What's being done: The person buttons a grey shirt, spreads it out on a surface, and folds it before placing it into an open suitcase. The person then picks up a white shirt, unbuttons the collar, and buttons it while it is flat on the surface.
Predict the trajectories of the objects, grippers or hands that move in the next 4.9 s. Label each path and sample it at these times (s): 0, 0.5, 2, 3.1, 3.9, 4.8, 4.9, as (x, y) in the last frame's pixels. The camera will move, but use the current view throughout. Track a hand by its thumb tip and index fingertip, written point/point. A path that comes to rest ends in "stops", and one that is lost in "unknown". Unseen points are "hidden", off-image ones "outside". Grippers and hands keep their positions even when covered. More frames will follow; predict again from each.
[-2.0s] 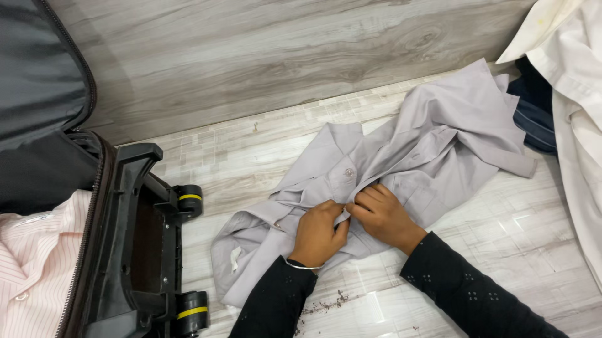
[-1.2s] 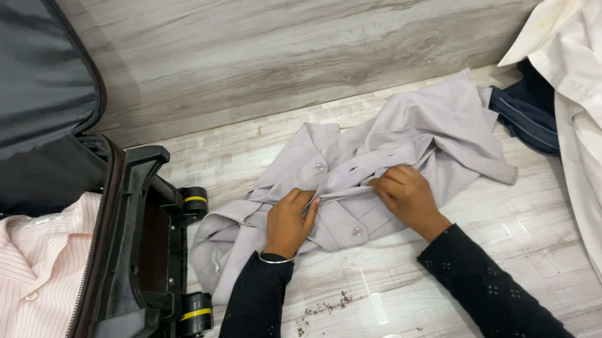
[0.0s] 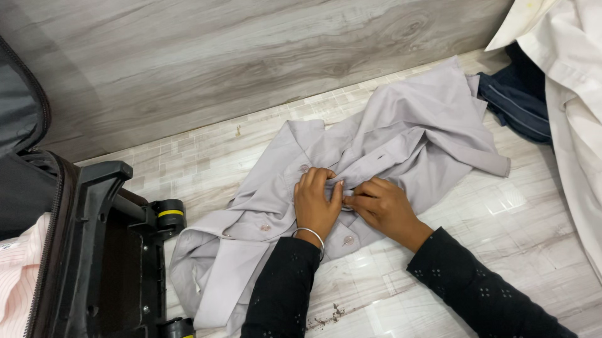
grey button-up shirt: (350, 180) (346, 182) (347, 185) (333, 175) (322, 194) stops
left hand: (340, 183)/(333, 178) (345, 190)/(342, 184) (349, 202)/(348, 194) (322, 186)/(314, 187) (304, 173)/(302, 181) (319, 183)/(311, 182) (319, 182)/(311, 180)
right hand: (351, 206)/(346, 200) (351, 205)/(352, 198) (358, 199)/(361, 193) (368, 188)/(367, 172) (350, 242)/(355, 233) (370, 190)/(375, 178) (362, 189)/(363, 176)

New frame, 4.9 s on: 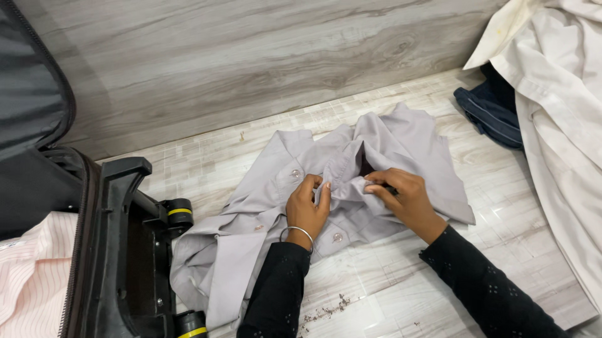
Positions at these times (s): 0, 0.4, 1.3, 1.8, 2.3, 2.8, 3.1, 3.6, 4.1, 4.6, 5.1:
grey button-up shirt: (334, 197) (335, 194) (338, 196) (343, 210) (336, 204) (337, 206) (340, 207) (337, 203) (339, 221) (338, 219) (349, 242)
left hand: (328, 184)/(321, 182) (326, 173)/(318, 157) (349, 184)/(346, 179) (352, 201)/(348, 194) (342, 202)/(340, 200) (342, 207)/(339, 202) (342, 210)/(339, 204) (345, 215)/(342, 209) (344, 225)/(341, 213) (344, 224)/(342, 215) (353, 248)/(356, 237)
right hand: (368, 190)/(369, 179) (352, 205)/(352, 192) (355, 190)/(359, 186) (358, 207)/(360, 200) (349, 211)/(352, 203) (348, 214)/(350, 205) (348, 217)/(351, 209) (350, 222)/(352, 216) (350, 224)/(353, 216) (349, 230)/(350, 213) (359, 249)/(364, 239)

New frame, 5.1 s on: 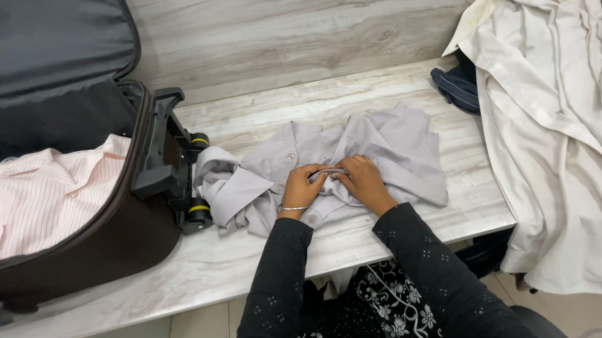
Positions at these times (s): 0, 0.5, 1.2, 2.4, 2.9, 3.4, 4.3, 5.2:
grey button-up shirt: (325, 171) (331, 184) (328, 185) (318, 190) stops
left hand: (326, 173)/(329, 166) (330, 184)/(332, 176) (329, 184)/(331, 170) (342, 164)/(339, 147) (335, 160)/(333, 157) (318, 151)/(321, 158) (319, 157)/(324, 158) (320, 153)/(321, 152)
right hand: (332, 177)/(337, 170) (340, 183)/(342, 181) (341, 178)/(338, 172) (359, 183)/(359, 177) (369, 182)/(372, 175) (383, 139)/(389, 133) (396, 96)/(402, 77) (419, 184)/(421, 179)

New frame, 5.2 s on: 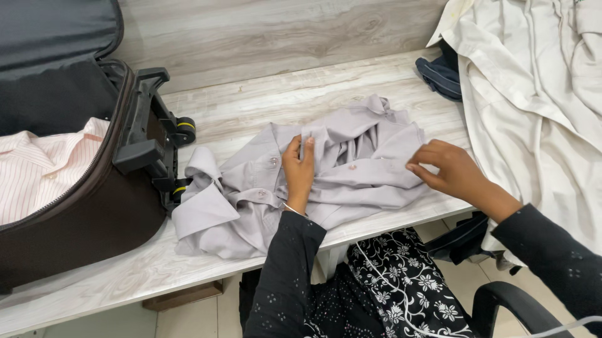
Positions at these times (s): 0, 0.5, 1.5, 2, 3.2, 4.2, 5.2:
grey button-up shirt: (306, 178) (310, 180) (313, 181) (313, 183) (344, 187) (329, 24) (359, 164)
left hand: (311, 140)/(312, 139) (335, 153)/(329, 150) (343, 168)/(342, 161) (344, 172)/(345, 166) (272, 166)/(249, 152) (236, 63)/(244, 39) (273, 160)/(260, 163)
right hand: (409, 169)/(411, 165) (348, 177)/(351, 170) (351, 170)/(354, 164) (349, 174)/(353, 166) (480, 89)/(505, 62) (428, 93)/(432, 90) (430, 139)/(444, 133)

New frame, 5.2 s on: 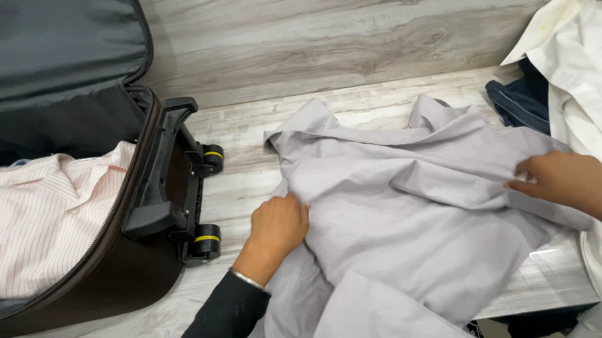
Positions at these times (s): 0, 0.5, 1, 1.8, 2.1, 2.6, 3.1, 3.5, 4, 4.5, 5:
grey button-up shirt: (409, 216) (401, 213) (390, 213) (370, 189) (369, 190) (360, 186) (344, 172) (358, 185) (356, 177) (369, 185) (364, 184)
left hand: (307, 208)/(291, 207) (267, 207)/(254, 185) (300, 182)/(277, 158) (310, 203)/(310, 194) (307, 184)/(293, 165) (297, 188)/(295, 179) (282, 179)/(266, 165) (280, 173)/(267, 159) (278, 174)/(266, 163) (243, 177)/(237, 168) (244, 176)/(240, 170)
right hand: (503, 188)/(521, 180) (487, 179)/(500, 159) (445, 156)/(439, 146) (302, 129)/(286, 103) (313, 78)/(312, 83) (293, 127)/(286, 122) (338, 86)/(325, 70) (354, 164)/(348, 165) (363, 156)/(350, 130) (464, 150)/(460, 132) (477, 100)/(475, 97)

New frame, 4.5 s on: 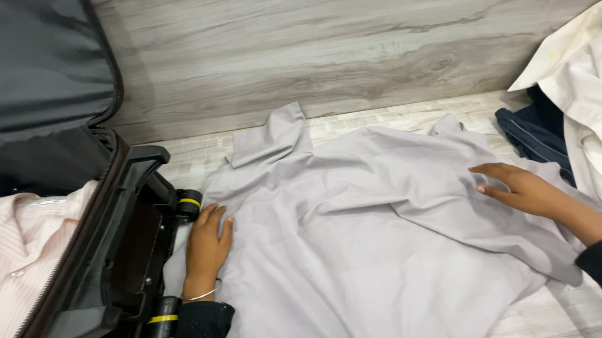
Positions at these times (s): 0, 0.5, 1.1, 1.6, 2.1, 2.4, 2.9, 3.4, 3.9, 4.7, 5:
grey button-up shirt: (372, 230) (365, 226) (361, 236) (340, 249) (372, 257) (382, 268) (374, 240) (357, 232) (357, 230) (352, 217) (355, 222)
left hand: (230, 218)/(224, 207) (232, 218)/(227, 210) (243, 230)/(239, 211) outside outside outside (282, 172)/(268, 153) (246, 170)/(228, 156) (242, 169)/(222, 154) (237, 166)/(217, 154) (237, 167)/(220, 152)
right hand: (477, 192)/(472, 171) (488, 133)/(486, 129) (566, 237)/(538, 205) outside outside (502, 239)/(481, 216) (459, 197)/(454, 171) (447, 184)/(447, 159) (465, 178)/(475, 163) (457, 198)/(455, 167) (497, 203)/(499, 178)

